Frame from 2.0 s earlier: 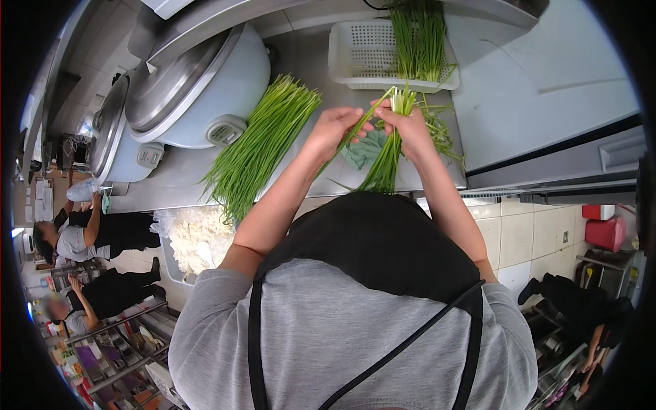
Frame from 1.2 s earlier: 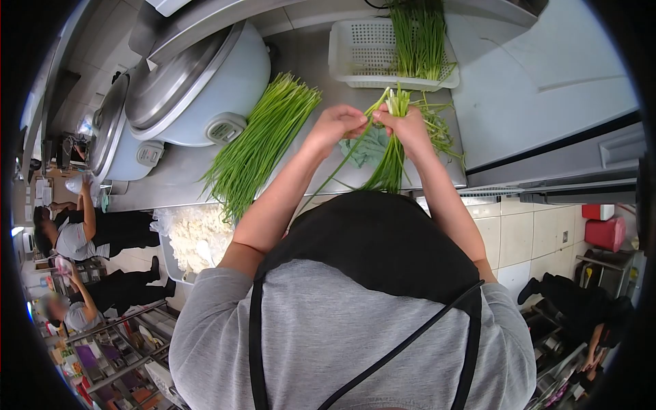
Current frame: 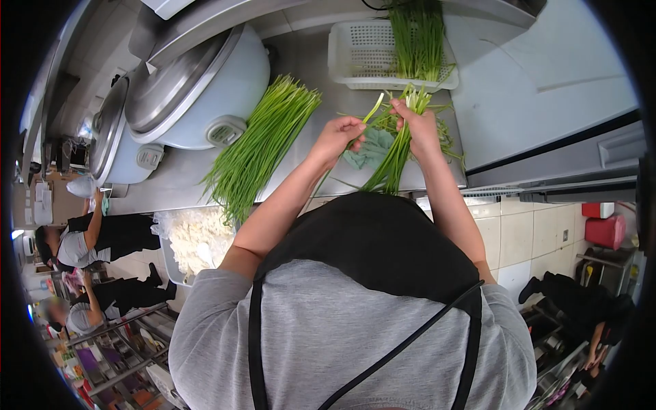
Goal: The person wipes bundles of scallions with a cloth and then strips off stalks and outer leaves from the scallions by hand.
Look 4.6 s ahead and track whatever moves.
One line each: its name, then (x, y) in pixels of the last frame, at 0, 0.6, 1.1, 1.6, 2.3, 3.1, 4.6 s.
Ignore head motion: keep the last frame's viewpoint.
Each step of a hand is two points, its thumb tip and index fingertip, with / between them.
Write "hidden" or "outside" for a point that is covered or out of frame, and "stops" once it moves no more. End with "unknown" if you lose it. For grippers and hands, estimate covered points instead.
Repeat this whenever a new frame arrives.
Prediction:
bunch of green scallions: (404, 137) (421, 141) (400, 132) (343, 140) (269, 145) hidden hidden
green cloth: (369, 148) (369, 148) (369, 148) (369, 148) (350, 144) (317, 134) (380, 151)
left hand: (364, 127)/(365, 129) (338, 116)/(339, 123) (403, 125)/(398, 106) (370, 140)/(358, 144) (288, 143)/(266, 114) (289, 147)/(293, 140) (399, 45)/(394, 43)
right hand: (396, 102)/(397, 104) (412, 98)/(417, 107) (405, 90)/(399, 94) (383, 69)/(386, 66) (355, 144)/(354, 138) (317, 132)/(316, 117) (445, 159)/(450, 137)

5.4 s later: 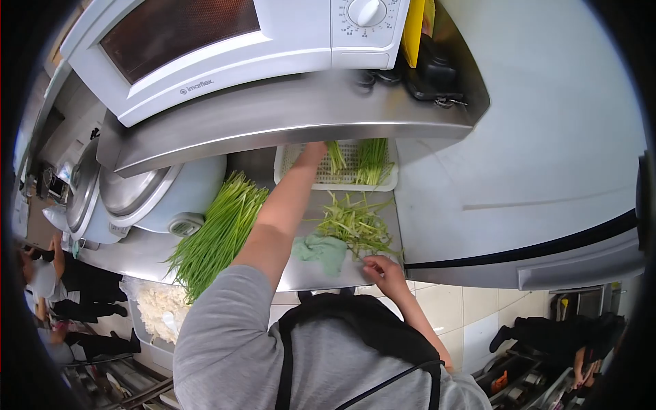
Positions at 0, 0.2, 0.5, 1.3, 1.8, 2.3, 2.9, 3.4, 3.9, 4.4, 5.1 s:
green cloth: (323, 252) (323, 252) (323, 252) (323, 252) (323, 252) (323, 252) (323, 252) (323, 252) (317, 255) (305, 263) (284, 294)
bunch of green scallions: (334, 154) (331, 153) (331, 154) (329, 176) (331, 176) (179, 267) (241, 259) (269, 259) (258, 257) (277, 267) (263, 266)
left hand: (325, 117)/(330, 114) (315, 113)/(322, 109) (319, 132)/(324, 131) (339, 213)/(327, 179) (340, 176)/(343, 164) (183, 238)/(181, 247) (254, 243)/(257, 241) (287, 249)/(291, 250) (272, 245)/(274, 243) (297, 262)/(295, 262) (279, 259)/(283, 257)
right hand: (367, 270)/(367, 260) (365, 269)/(365, 258) (363, 219)/(385, 194) (383, 162)/(389, 152) (390, 177)/(401, 161) (310, 234)/(309, 229) (333, 209)/(332, 206) (303, 235)/(301, 232) (320, 243)/(322, 242) (316, 237)/(316, 237) (297, 244)/(294, 241)

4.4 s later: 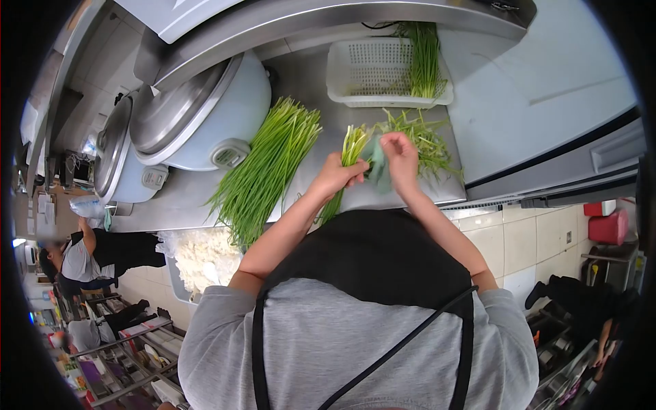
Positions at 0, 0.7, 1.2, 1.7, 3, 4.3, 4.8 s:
bunch of green scallions: (343, 174) (328, 173) (335, 176) (348, 176) (336, 169) (347, 167) (346, 168)
left hand: (366, 166)/(363, 168) (347, 161)/(350, 162) (356, 161)/(359, 161) (371, 163)/(374, 166) (357, 155)/(355, 154) (364, 151)/(365, 152) (362, 151)/(365, 155)
right hand: (383, 142)/(383, 141) (365, 146)/(361, 146) (404, 115)/(399, 121) (421, 110)/(412, 109) (379, 147)/(378, 149) (373, 149)/(372, 149) (384, 141)/(384, 144)

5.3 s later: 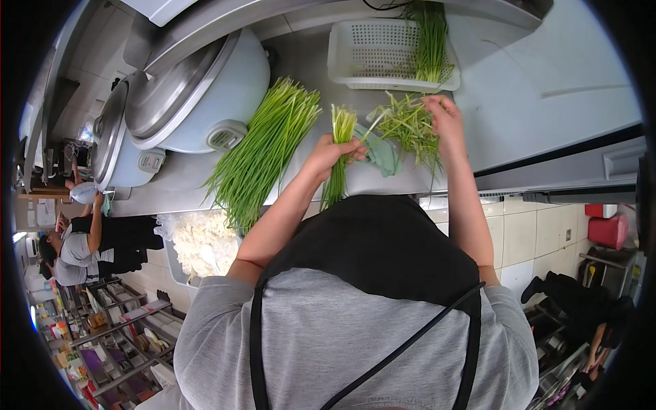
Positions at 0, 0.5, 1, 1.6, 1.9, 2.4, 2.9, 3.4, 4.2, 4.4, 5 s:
bunch of green scallions: (339, 156) (332, 155) (375, 145) (356, 145) (349, 148) (356, 149) (354, 148) (346, 148) (343, 154) (338, 157) (336, 144)
left hand: (357, 142)/(359, 142) (348, 136)/(350, 137) (395, 135)/(391, 134) (378, 133)/(377, 132) (369, 136)/(366, 135) (376, 135)/(375, 136) (374, 133)/(378, 133) (365, 134)/(367, 133) (365, 141)/(366, 144) (359, 145)/(360, 148) (357, 128)/(358, 132)
right hand: (427, 102)/(425, 102) (437, 105)/(441, 106) (422, 124)/(416, 117) (418, 118)/(420, 115) (424, 117)/(426, 114) (407, 109)/(405, 117) (393, 114)/(389, 117) (379, 120)/(378, 124) (385, 119)/(386, 120) (408, 99)/(409, 104) (477, 58)/(450, 54)

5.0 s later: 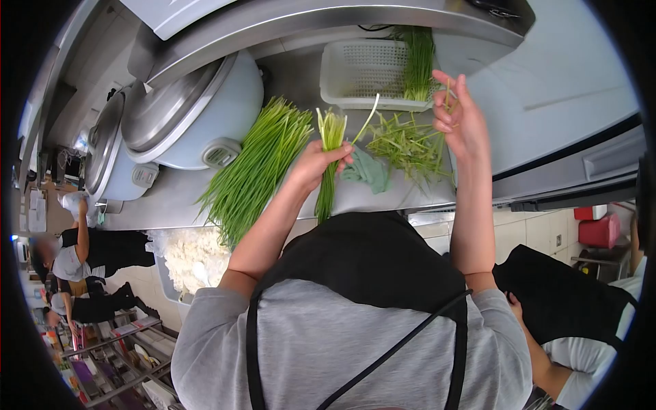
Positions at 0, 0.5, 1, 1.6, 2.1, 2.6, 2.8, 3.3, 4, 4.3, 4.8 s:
bunch of green scallions: (330, 162) (371, 150) (349, 143) (359, 143) (345, 145) (347, 146) (357, 150) (350, 148) (343, 157) stops
small bunch of scallion stalks: hidden hidden hidden hidden hidden (411, 134) (396, 150) (383, 152) (392, 157) (389, 158) (393, 153)
left hand: (350, 147)/(350, 151) (396, 141)/(393, 136) (373, 128)/(370, 126) (385, 133)/(382, 133) (367, 132)/(366, 134) (369, 128)/(371, 133) (379, 137)/(380, 141) (365, 134)/(363, 137) (359, 141)/(362, 144) stops
right hand: (462, 78)/(437, 75) (429, 96)/(420, 95) (409, 137)/(413, 125) (425, 103)/(418, 104) (435, 99)/(428, 101) (418, 100)/(408, 100) (384, 120)/(380, 122) (372, 122)/(371, 125) (382, 128)/(378, 130) (377, 130)/(374, 135) (383, 120)/(378, 121)

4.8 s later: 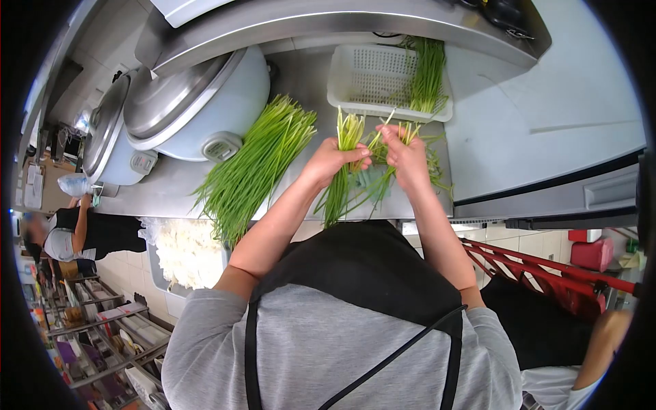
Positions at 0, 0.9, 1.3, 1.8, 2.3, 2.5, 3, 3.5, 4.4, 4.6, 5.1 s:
bunch of green scallions: (343, 164) (333, 165) (327, 165) (325, 162) (335, 163) (338, 163) (334, 165) (330, 163) (325, 165) (328, 165) (332, 165)
small bunch of scallion stalks: (396, 164) (400, 168) (422, 165) (427, 169) (394, 161) (382, 164) (385, 165) (384, 164) (412, 168) (407, 172) (387, 169)
left hand: (366, 149)/(366, 149) (358, 150)/(360, 149) (348, 151)/(350, 151) (346, 145)/(347, 147) (357, 143)/(358, 145) (362, 147)/(365, 148) (355, 146)/(358, 147) (349, 143)/(349, 143) (344, 146)/(344, 144) (347, 149)/(347, 145) (352, 146)/(355, 147)
right hand: (388, 129)/(383, 130) (391, 132)/(390, 135) (419, 122)/(417, 123) (415, 129)/(421, 126) (395, 119)/(388, 122) (365, 133)/(364, 133) (371, 129)/(368, 129) (371, 131)/(370, 131) (402, 129)/(402, 134) (388, 144)/(392, 149) (368, 147)/(367, 150)

